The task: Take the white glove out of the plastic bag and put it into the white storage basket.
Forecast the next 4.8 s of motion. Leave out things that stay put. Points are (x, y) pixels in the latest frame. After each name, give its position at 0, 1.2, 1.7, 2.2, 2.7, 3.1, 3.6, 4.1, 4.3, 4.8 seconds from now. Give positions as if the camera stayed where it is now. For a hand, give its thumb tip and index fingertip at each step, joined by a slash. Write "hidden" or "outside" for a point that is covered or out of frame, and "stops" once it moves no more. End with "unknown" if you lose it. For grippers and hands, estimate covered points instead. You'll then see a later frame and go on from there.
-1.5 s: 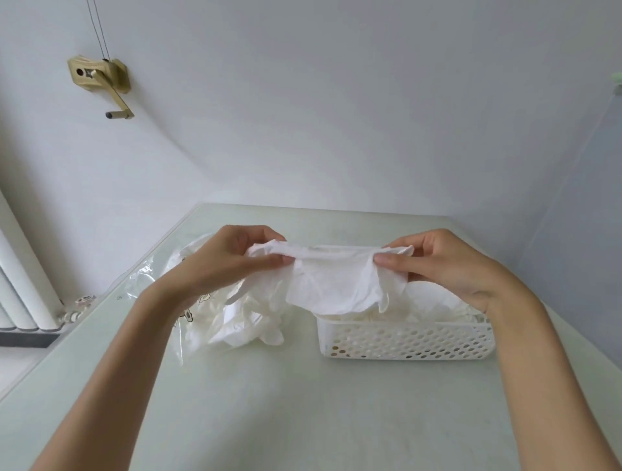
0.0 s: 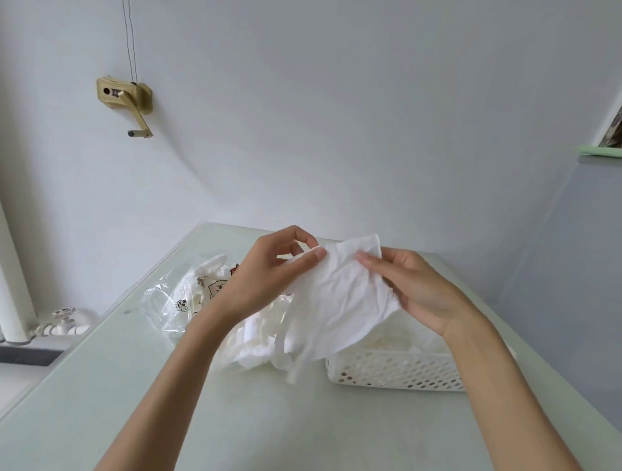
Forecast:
white glove: (335, 301) (394, 312) (399, 319) stops
thin translucent white glove: hidden hidden hidden hidden hidden hidden (256, 327) (259, 308) (264, 297) (253, 305)
clear plastic bag with cartoon bears: (199, 301) (199, 301) (199, 301) (199, 301) (199, 301) (199, 301) (211, 311) (209, 310) (207, 309) (210, 317)
left hand: (325, 249)/(318, 256) (379, 268)/(366, 268) (376, 309)/(381, 298) (405, 314)/(401, 279) (391, 341)/(368, 286) (313, 296)/(323, 273) (240, 319)/(236, 313) (233, 289)/(253, 293) (268, 311)/(260, 287) (246, 299)/(238, 296)
right hand: (355, 256)/(341, 261) (443, 286)/(444, 291) (419, 303)/(411, 285) (427, 316)/(409, 290) (416, 322)/(407, 290) (404, 302)/(382, 286) (268, 323)/(276, 295) (270, 283)/(271, 287) (261, 277)/(266, 275) (258, 325)/(271, 320)

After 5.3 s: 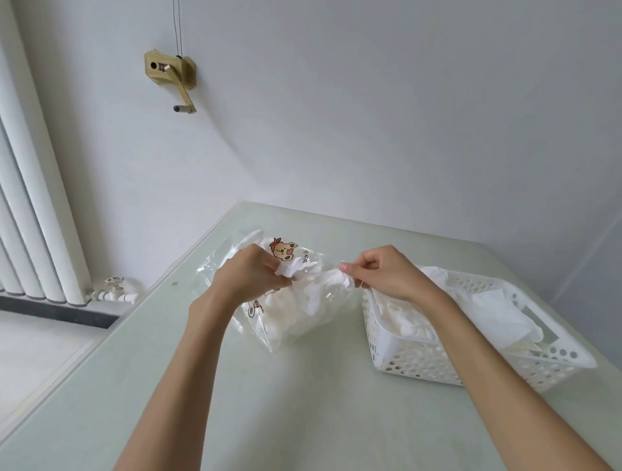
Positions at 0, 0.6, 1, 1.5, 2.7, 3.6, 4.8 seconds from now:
thin translucent white glove: (313, 282) (295, 289) (300, 290) (299, 300) (289, 292) (315, 285) (331, 296)
left hand: (292, 281)/(288, 290) (273, 287)/(273, 281) (302, 271)/(287, 287) (285, 310)/(294, 281) (276, 256)/(271, 293) (300, 293)/(304, 285) (300, 326)/(304, 298)
right hand: (336, 265)/(349, 283) (325, 273)/(310, 256) (311, 274)/(311, 274) (335, 299)/(330, 281) (292, 282)/(312, 271) (331, 272)/(331, 273) (343, 269)/(351, 278)

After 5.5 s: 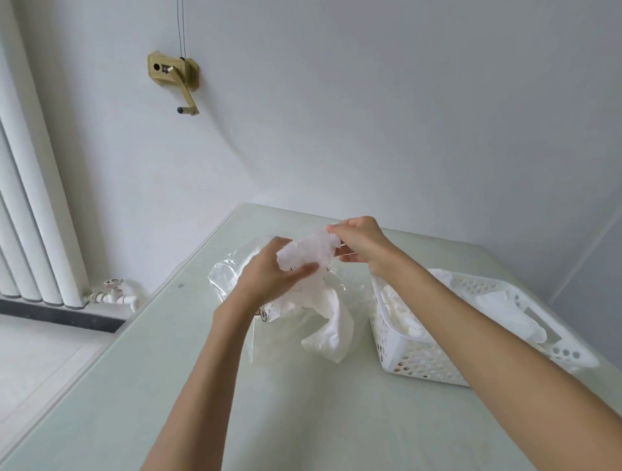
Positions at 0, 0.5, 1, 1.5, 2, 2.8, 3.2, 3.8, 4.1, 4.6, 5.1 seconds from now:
thin translucent white glove: (309, 254) (289, 232) (309, 230) (430, 259) (479, 277) (449, 242) (441, 285) (433, 310) stops
left hand: (321, 264)/(301, 249) (293, 217)/(296, 232) (309, 229)/(311, 232) (424, 254)/(416, 247) (474, 230)/(467, 245) (405, 193)/(411, 205) (411, 240)/(420, 254) (428, 237)/(434, 238) (469, 331)/(437, 282) (462, 304)/(444, 275) (351, 265)/(370, 253)
right hand: (328, 229)/(327, 232) (300, 257)/(299, 217) (334, 217)/(325, 221) (468, 233)/(461, 227) (545, 286)/(543, 260) (528, 213)/(508, 223) (504, 265)/(499, 268) (528, 283)/(527, 259) (457, 310)/(450, 290) (486, 318)/(471, 282) (480, 288)/(460, 276)

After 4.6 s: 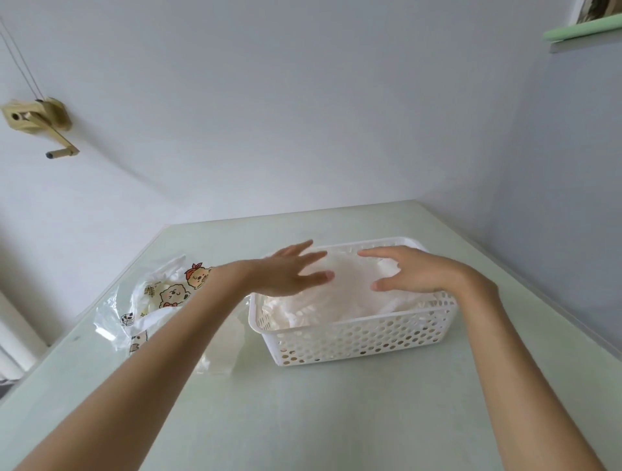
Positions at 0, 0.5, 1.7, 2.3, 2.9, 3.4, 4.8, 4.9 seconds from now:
white glove: (224, 345) (224, 345) (180, 295) (197, 275) (243, 254) (234, 252) (261, 221) (292, 243)
clear plastic bag with cartoon bears: (155, 309) (155, 309) (155, 309) (143, 333) (161, 320) (155, 308) stops
left hand: (333, 278)/(328, 250) (201, 275)/(216, 257) (166, 291)/(163, 292) (166, 277)/(162, 278) (174, 315)/(185, 310) (240, 227)/(247, 218) (211, 169)/(223, 188) (261, 201)/(266, 218)
right hand: (368, 283)/(355, 249) (331, 260)/(316, 252) (185, 276)/(189, 279) (222, 246)/(214, 254) (278, 192)/(272, 198) (253, 194)/(236, 200) (304, 171)/(300, 186) (333, 205)/(330, 213)

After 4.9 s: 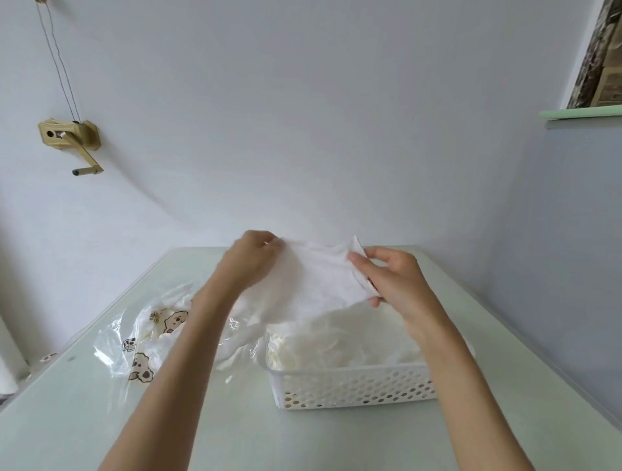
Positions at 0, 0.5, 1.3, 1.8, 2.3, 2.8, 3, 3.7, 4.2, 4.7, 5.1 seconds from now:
white glove: (306, 284) (354, 322) (352, 328) (345, 327) stops
white glove: (228, 345) (228, 345) (228, 345) (228, 345) (228, 345) (228, 345) (228, 345) (178, 297) (214, 304) (280, 301) (255, 280)
left hand: (280, 240)/(283, 257) (339, 264)/(334, 261) (293, 264)/(303, 267) (309, 307)/(305, 312) (349, 351)/(351, 289) (315, 308)/(308, 284) (205, 304)/(206, 281) (147, 361)/(163, 314) (197, 279)/(213, 278) (257, 295)/(258, 294) (206, 244)/(225, 250)
right hand: (350, 252)/(346, 259) (405, 298)/(409, 299) (411, 296)/(416, 276) (386, 336)/(374, 291) (386, 353)/(369, 295) (378, 329)/(366, 294) (325, 322)/(313, 303) (195, 285)/(201, 290) (233, 291)/(225, 289) (290, 288)/(289, 287) (304, 296)/(313, 282)

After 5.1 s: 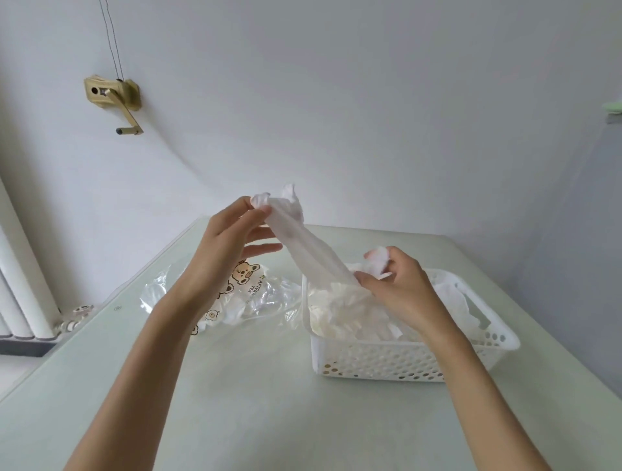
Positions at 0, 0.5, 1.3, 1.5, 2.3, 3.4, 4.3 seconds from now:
white glove: (311, 248) (330, 270) (350, 296) (411, 316) (447, 298) (389, 300) (405, 300)
left hand: (268, 207)/(283, 216) (317, 232)/(321, 239) (389, 232)/(389, 235) (400, 258)/(388, 241) (375, 260)/(374, 280) (353, 259)/(346, 264) (389, 329)/(374, 275)
right hand: (354, 269)/(361, 257) (340, 257)/(349, 269) (394, 268)/(364, 231) (407, 275)/(392, 270) (486, 219)/(491, 243) (426, 284)/(436, 288) (393, 314)/(409, 282)

